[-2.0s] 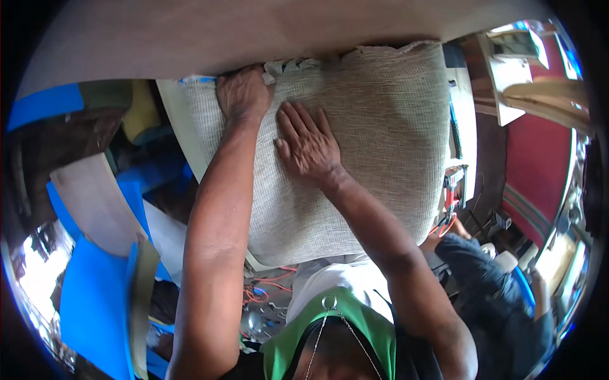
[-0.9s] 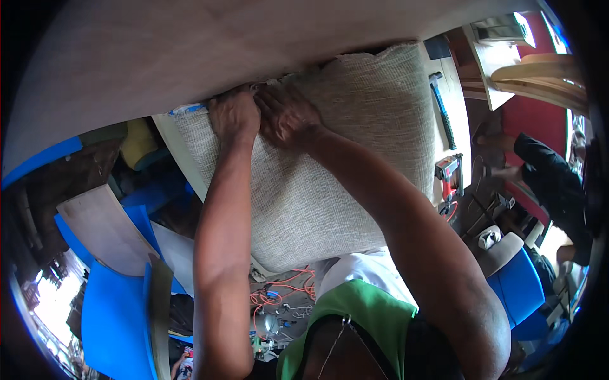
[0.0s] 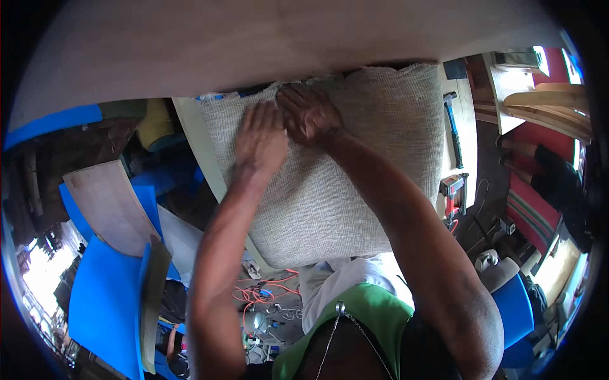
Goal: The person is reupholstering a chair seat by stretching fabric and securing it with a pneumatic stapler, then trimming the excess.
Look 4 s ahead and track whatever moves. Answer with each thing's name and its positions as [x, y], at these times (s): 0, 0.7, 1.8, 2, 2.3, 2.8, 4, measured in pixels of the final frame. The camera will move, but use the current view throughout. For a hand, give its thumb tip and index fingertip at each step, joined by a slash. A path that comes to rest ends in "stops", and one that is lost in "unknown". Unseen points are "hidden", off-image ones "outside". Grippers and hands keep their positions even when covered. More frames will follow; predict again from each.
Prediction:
beige woven upholstery fabric: [328, 166] [344, 157] [332, 165] [333, 168] [328, 170] stops
dark metal scissors: hidden [462, 153] [461, 176] [441, 205] [341, 145] [322, 132] [324, 147]
left hand: [283, 131]/[274, 108] [263, 122]/[256, 98] [255, 102]/[245, 85] [261, 99]/[254, 87] [263, 106]/[268, 102] [265, 111]/[271, 107] [240, 104]/[238, 80]
right hand: [288, 117]/[283, 96] [437, 167]/[437, 153] [450, 199]/[449, 199] [436, 220]/[434, 215] [356, 142]/[357, 168] [339, 132]/[339, 156] [345, 153]/[335, 177]

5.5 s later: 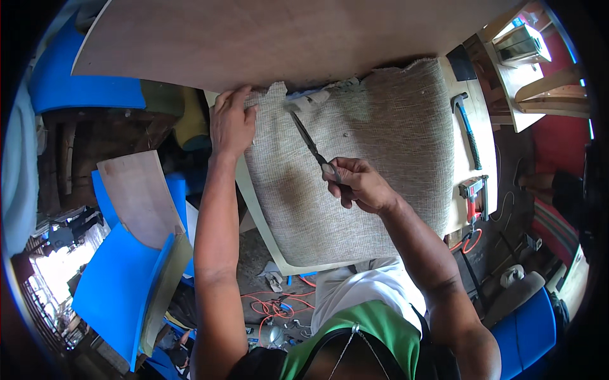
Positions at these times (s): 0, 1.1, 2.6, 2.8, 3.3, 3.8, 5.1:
dark metal scissors: [315, 152] [282, 140] [265, 165] [257, 150] [253, 144] [258, 139] [478, 171]
left hand: [253, 107]/[246, 87] [251, 115]/[253, 109] [232, 118]/[234, 102] [236, 110]/[237, 101] [240, 115]/[239, 105] [243, 116]/[244, 108] [294, 116]/[291, 92]
right hand: [329, 165]/[327, 178] [290, 142]/[290, 170] [272, 175]/[273, 200] [261, 154]/[262, 180] [252, 150]/[257, 173] [260, 158]/[264, 173] [468, 189]/[469, 193]

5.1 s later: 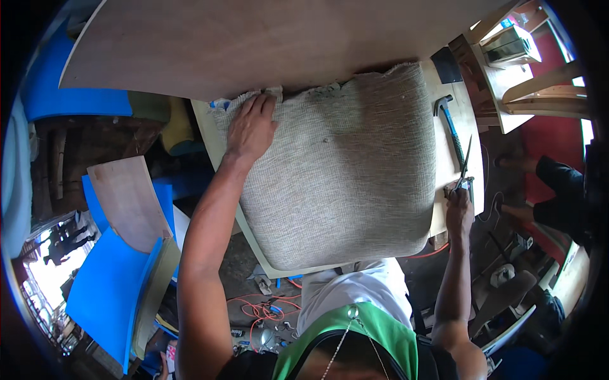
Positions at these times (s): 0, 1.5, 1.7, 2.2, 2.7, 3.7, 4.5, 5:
left hand: [276, 122]/[273, 97] [285, 115]/[277, 112] [281, 115]/[275, 110] [285, 114]/[275, 109] [274, 112]/[268, 111] [287, 123]/[281, 110] [292, 133]/[279, 116] [294, 128]/[281, 107]
right hand: [453, 192]/[454, 196] [324, 148]/[315, 132] [318, 121]/[307, 103] [304, 103]/[291, 91] [306, 149]/[303, 127] [290, 132]/[287, 110] [290, 126]/[284, 111] [290, 109]/[296, 96]

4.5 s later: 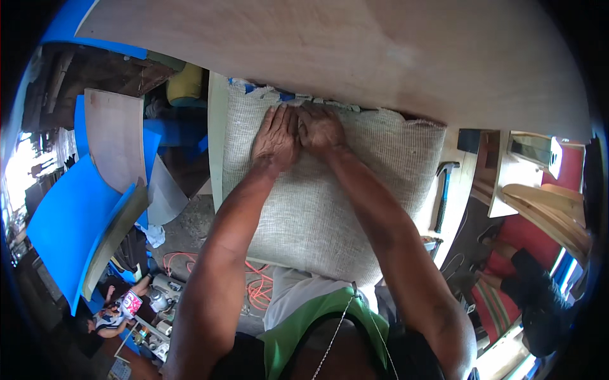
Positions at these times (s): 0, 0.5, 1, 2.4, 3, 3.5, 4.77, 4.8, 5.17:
red and grey pneumatic stapler: hidden hidden hidden [427, 245] [439, 271] [315, 119] [321, 100] stops
left hand: [296, 134]/[291, 112] [301, 130]/[297, 104] [303, 132]/[298, 112] [290, 127]/[291, 107] [302, 125]/[297, 105] [308, 128]/[302, 107] [317, 133]/[309, 109] stops
right hand: [298, 127]/[298, 108] [305, 108]/[316, 97] [313, 107]/[308, 97] [413, 257]/[424, 252] [434, 275]/[433, 274] [330, 116]/[335, 141] [341, 115]/[352, 101] [346, 117]/[355, 102] [344, 118]/[349, 102]

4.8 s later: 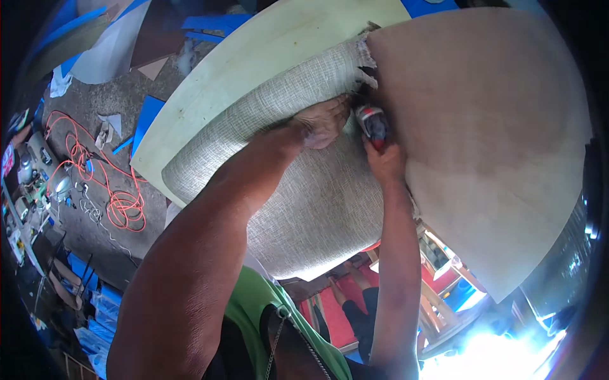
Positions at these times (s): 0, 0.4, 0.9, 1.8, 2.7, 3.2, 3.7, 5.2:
beige woven upholstery fabric: [300, 166] [301, 167] [301, 168] [296, 170] [304, 178] [301, 176] stops
red and grey pneumatic stapler: [373, 127] [373, 130] [368, 120] [418, 277] [319, 247] [314, 244] stops
left hand: [331, 132]/[344, 109] [334, 133]/[345, 110] [335, 133]/[345, 109] [339, 122]/[349, 100] [331, 163]/[344, 138] [353, 139]/[358, 112] [359, 136]/[363, 112] [353, 131]/[355, 110]
right hand: [366, 143]/[378, 139] [364, 143]/[377, 136] [361, 135]/[374, 130] [409, 280]/[411, 274] [306, 253]/[326, 251] [298, 244]/[318, 244] stops

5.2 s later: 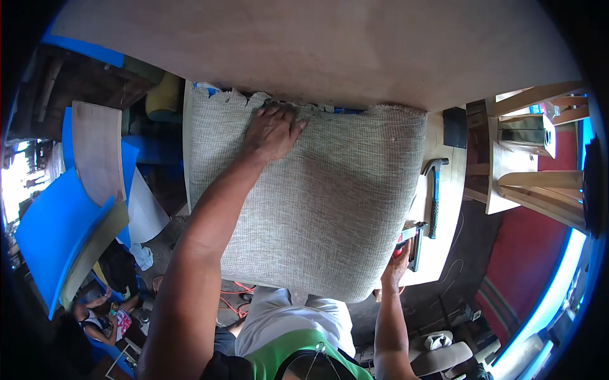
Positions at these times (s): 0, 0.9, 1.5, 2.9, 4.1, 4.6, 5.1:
beige woven upholstery fabric: [304, 195] [296, 201] [288, 195] [287, 186] [299, 201] [305, 197] [298, 202]
red and grey pneumatic stapler: [409, 240] [431, 259] [330, 96] [337, 103] [465, 249] [415, 257] [402, 244]
left hand: [302, 124]/[292, 109] [305, 161]/[291, 133] [325, 148]/[301, 122] [331, 151]/[310, 124] [319, 145]/[299, 118] [345, 332]/[373, 312] [355, 150]/[331, 121]
right hand: [392, 250]/[410, 239] [432, 280]/[433, 274] [334, 120]/[341, 95] [343, 118]/[341, 98] [440, 268]/[456, 255] [405, 271]/[423, 256] [393, 257]/[405, 243]

